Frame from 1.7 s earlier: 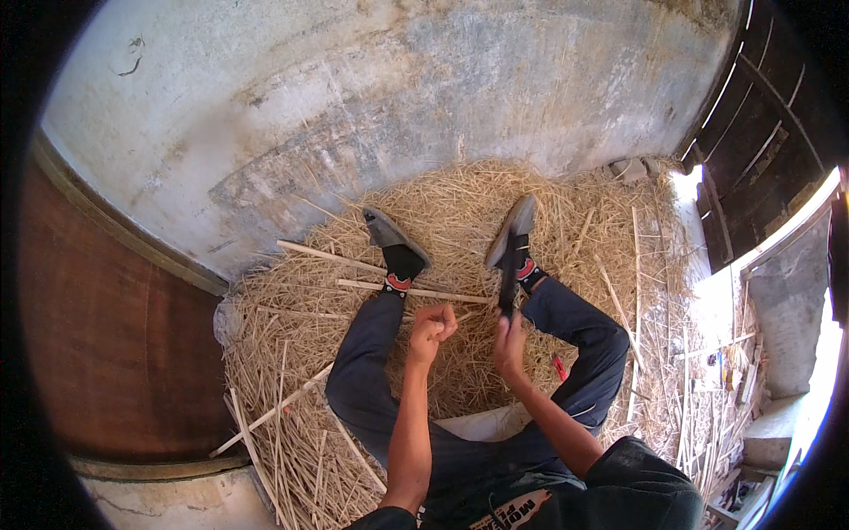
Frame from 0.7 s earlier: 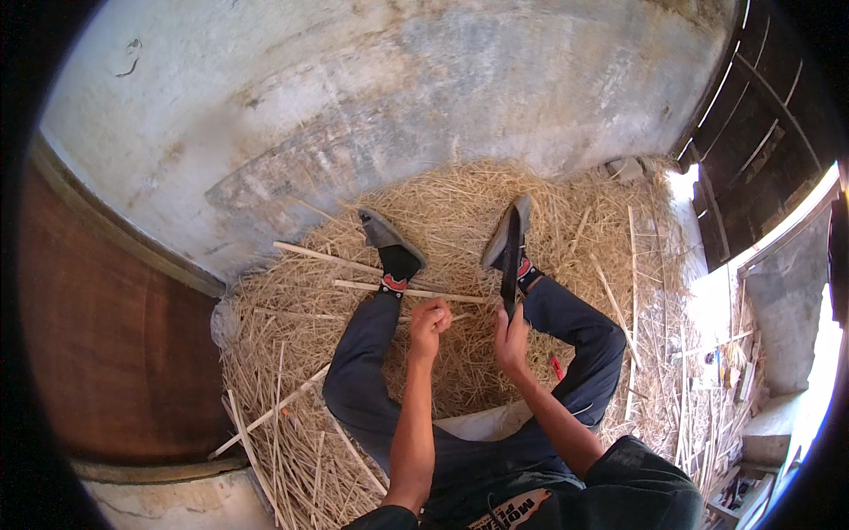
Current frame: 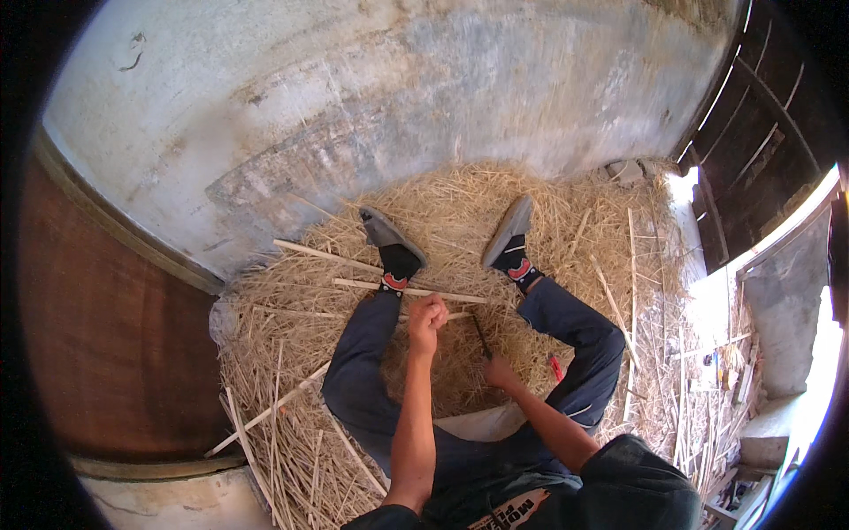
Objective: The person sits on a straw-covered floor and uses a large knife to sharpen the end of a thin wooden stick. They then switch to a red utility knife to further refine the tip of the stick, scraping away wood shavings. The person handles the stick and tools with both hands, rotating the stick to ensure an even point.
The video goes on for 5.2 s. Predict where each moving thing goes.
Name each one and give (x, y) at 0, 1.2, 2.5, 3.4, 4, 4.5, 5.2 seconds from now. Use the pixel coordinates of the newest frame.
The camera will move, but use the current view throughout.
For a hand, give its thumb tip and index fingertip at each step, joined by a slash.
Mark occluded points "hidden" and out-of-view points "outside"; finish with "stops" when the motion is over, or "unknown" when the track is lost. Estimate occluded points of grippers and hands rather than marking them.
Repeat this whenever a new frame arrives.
thin wooden stick: (439, 313) (433, 314) hidden (423, 347) (466, 292) (460, 283) (425, 312)
large dark-bladed knife: (483, 341) (470, 317) (488, 274) (486, 307) (523, 239) (516, 238) (502, 221)
left hand: (437, 304)/(435, 319) (429, 323)/(443, 310) (437, 328)/(440, 327) (383, 415)/(374, 413) (421, 428)/(416, 378) (435, 378)/(436, 388) (412, 384)/(420, 415)
right hand: (480, 369)/(485, 365) (482, 334)/(485, 346) (479, 319)/(479, 321) (495, 342)/(499, 345) (544, 274)/(562, 265) (545, 261)/(562, 247) (537, 271)/(549, 267)

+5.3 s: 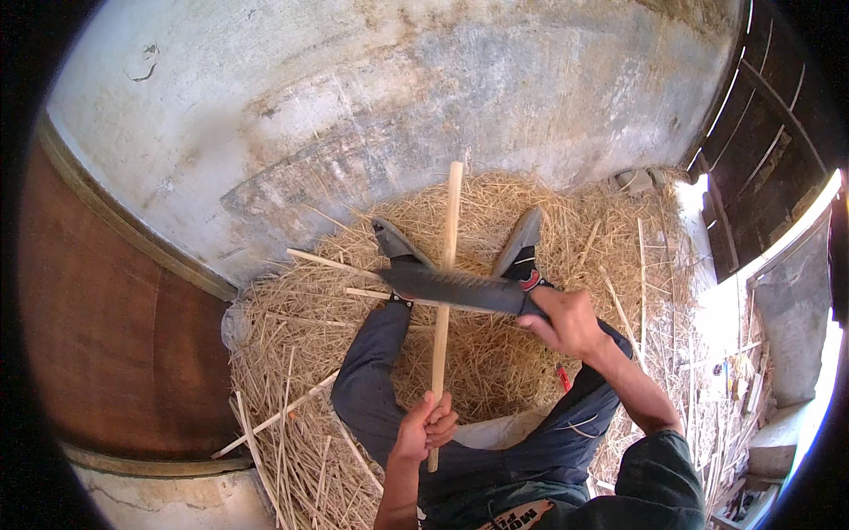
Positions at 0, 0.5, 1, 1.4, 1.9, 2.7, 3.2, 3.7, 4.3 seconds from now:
thin wooden stick: (442, 319) (457, 308) (447, 300) (427, 279) (448, 274) (483, 276) (494, 288) (522, 273) (522, 269)
large dark-bladed knife: (464, 291) (544, 211) (487, 362) (508, 379) stops
red utility knife: (564, 379) (564, 379) (564, 379) (562, 377) (560, 375) (577, 370) (615, 337) (611, 304) (547, 293)
left hand: (424, 390)/(432, 421) (431, 399)/(439, 429) (430, 396)/(439, 426) (427, 387)/(435, 418) (434, 382)/(440, 418) (445, 385)/(451, 420) (452, 397)/(458, 430) (478, 396)/(481, 423) (493, 387)/(495, 417)
right hand: (520, 318)/(537, 303) (555, 265)/(558, 273) (493, 384)/(502, 380) (625, 280)/(617, 271) (557, 380)/(567, 378) (575, 366)/(577, 373) (616, 341)/(618, 343) (598, 321)/(600, 294) (557, 299)/(563, 273)

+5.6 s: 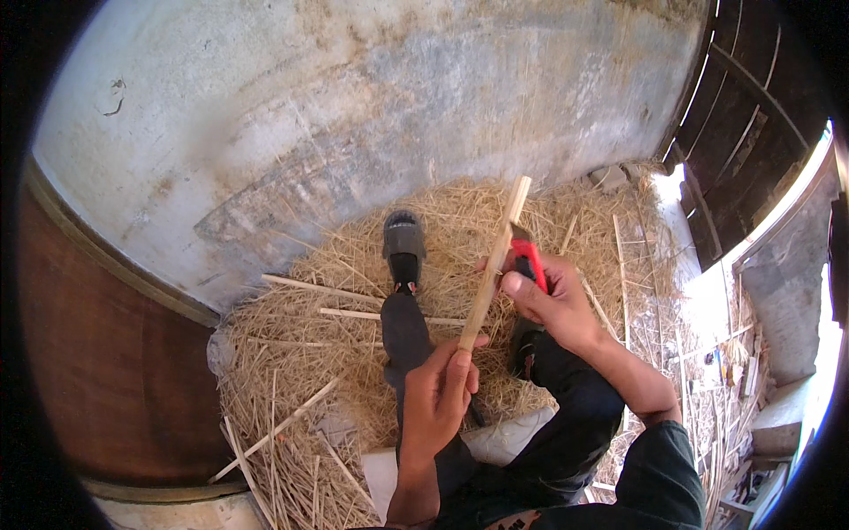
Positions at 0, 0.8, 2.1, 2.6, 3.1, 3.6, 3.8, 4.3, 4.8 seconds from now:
thin wooden stick: (483, 295) (488, 297) (474, 307) (467, 310) (455, 320) (480, 318) (481, 318) (481, 325) (495, 376)
red utility knife: (528, 261) (545, 260) (495, 330) (491, 331) (549, 297) (496, 346) (498, 343) (497, 348) (649, 181)
left hand: (464, 352)/(481, 341) (471, 353)/(480, 338) (464, 364)/(475, 361) (455, 370)/(472, 370) (438, 375)/(461, 385) (467, 373)/(476, 369) (468, 376)/(475, 378) (466, 388)/(469, 393) (464, 419)/(470, 429)
right hand: (503, 282)/(493, 271) (527, 287)/(524, 265) (494, 343)/(491, 309) (492, 338)/(493, 309) (532, 310)/(536, 284) (493, 358)/(494, 330) (494, 355)/(496, 331) (491, 359)/(497, 333) (622, 208)/(624, 201)

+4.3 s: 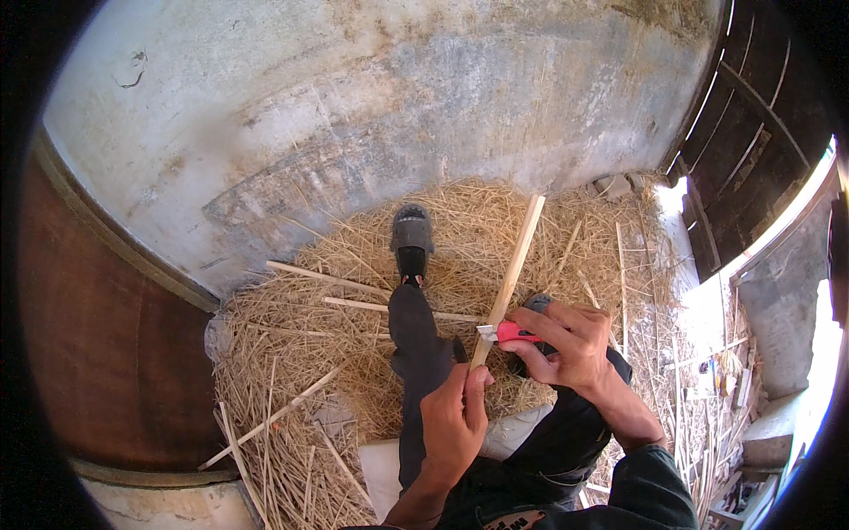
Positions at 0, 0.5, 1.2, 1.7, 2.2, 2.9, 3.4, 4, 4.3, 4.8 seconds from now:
thin wooden stick: (497, 311) (507, 363) (500, 311) (497, 308) (511, 355) (515, 318) (498, 302) (495, 305) (491, 343) (506, 313)
red utility knife: (513, 333) (656, 185) (514, 341) (515, 337) (613, 225) (571, 281) (518, 341) (515, 342) (623, 241) (518, 347)
left hand: (481, 372)/(482, 377) (476, 404)/(480, 415) (474, 364)/(486, 386) (475, 359)/(483, 384) (479, 398)/(481, 421) (488, 371)/(498, 387) (473, 365)/(482, 386) (473, 372)/(475, 390) (470, 399)/(471, 416) (480, 375)/(477, 396)
right hand: (507, 344)/(515, 317) (630, 208)/(632, 203) (508, 354)/(514, 326) (511, 351)/(519, 324) (599, 245)/(607, 229) (529, 297)/(525, 283) (511, 357)/(518, 326) (522, 334)/(529, 310) (614, 247)/(614, 238) (510, 361)/(517, 334)

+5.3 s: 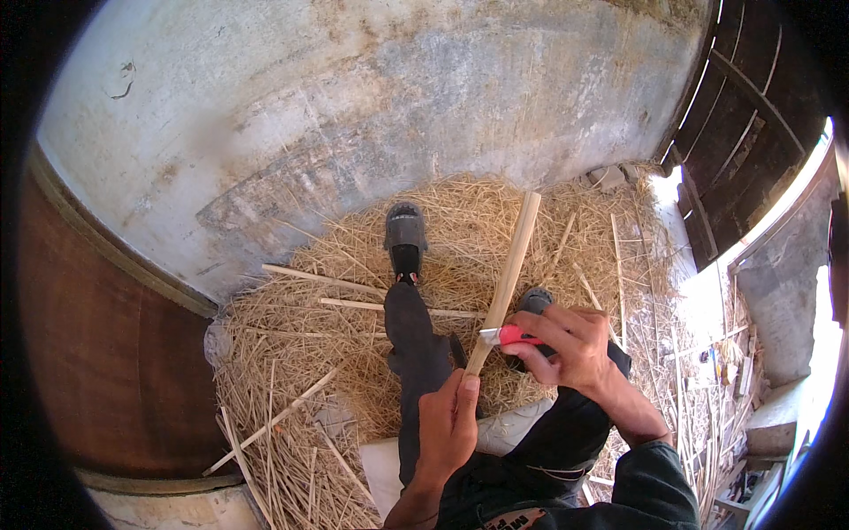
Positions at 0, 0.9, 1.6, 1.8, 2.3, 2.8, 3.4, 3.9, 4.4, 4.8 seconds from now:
thin wooden stick: (497, 311) (495, 311) (469, 341) (479, 320) (489, 315) (499, 308) (498, 315) (485, 357) (494, 315) (496, 314)
red utility knife: (515, 335) (511, 338) (570, 253) (509, 337) (506, 340) (514, 328) (516, 328) (638, 204) (506, 342) (508, 340)
left hand: (472, 377)/(472, 398) (471, 375)/(471, 396) (453, 399)/(454, 418) (459, 381)/(459, 401) (473, 377)/(470, 373) (475, 370)/(473, 353) (472, 381)/(473, 364) (463, 406)/(474, 396) (468, 381)/(473, 365) (472, 378)/(474, 363)
right hand: (513, 340)/(518, 321) (504, 351)/(511, 327) (559, 261)/(562, 249) (506, 346)/(510, 325) (498, 353)/(503, 326) (505, 342)/(514, 318) (506, 341)/(517, 317) (634, 209)/(629, 206) (499, 356)/(505, 331) (499, 351)/(505, 328)

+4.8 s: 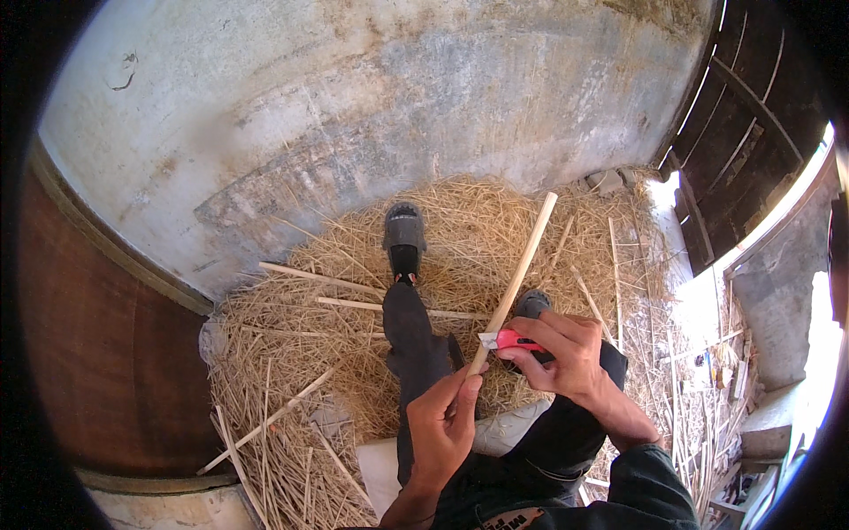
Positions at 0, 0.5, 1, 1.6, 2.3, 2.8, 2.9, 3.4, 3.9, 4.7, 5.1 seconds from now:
thin wooden stick: (500, 314) (514, 359) (497, 322) (500, 322) (419, 344) (458, 319) (469, 316) (486, 318) (486, 346) (490, 331) (480, 373)
red utility knife: (512, 341) (618, 224) (520, 345) (519, 341) (589, 244) (532, 286) (522, 320) (505, 346) (598, 256) (518, 341) (620, 217)
left hand: (475, 378)/(477, 362) (482, 411)/(489, 402) (466, 387)/(481, 388) (471, 385)/(479, 393) (404, 402)/(425, 417) (433, 382)/(453, 397) (439, 379)/(459, 398) (451, 387)/(463, 416) (452, 403)/(461, 428) (456, 394)/(464, 421) (449, 420)/(455, 443)
right hand: (503, 351)/(510, 328) (604, 236)/(607, 226) (511, 357)/(518, 337) (510, 352)/(517, 335) (592, 253)/(594, 244) (525, 304)/(528, 284) (510, 337)/(514, 310) (498, 361)/(506, 332) (584, 266)/(588, 249) (510, 346)/(518, 320) (613, 225)/(613, 219)

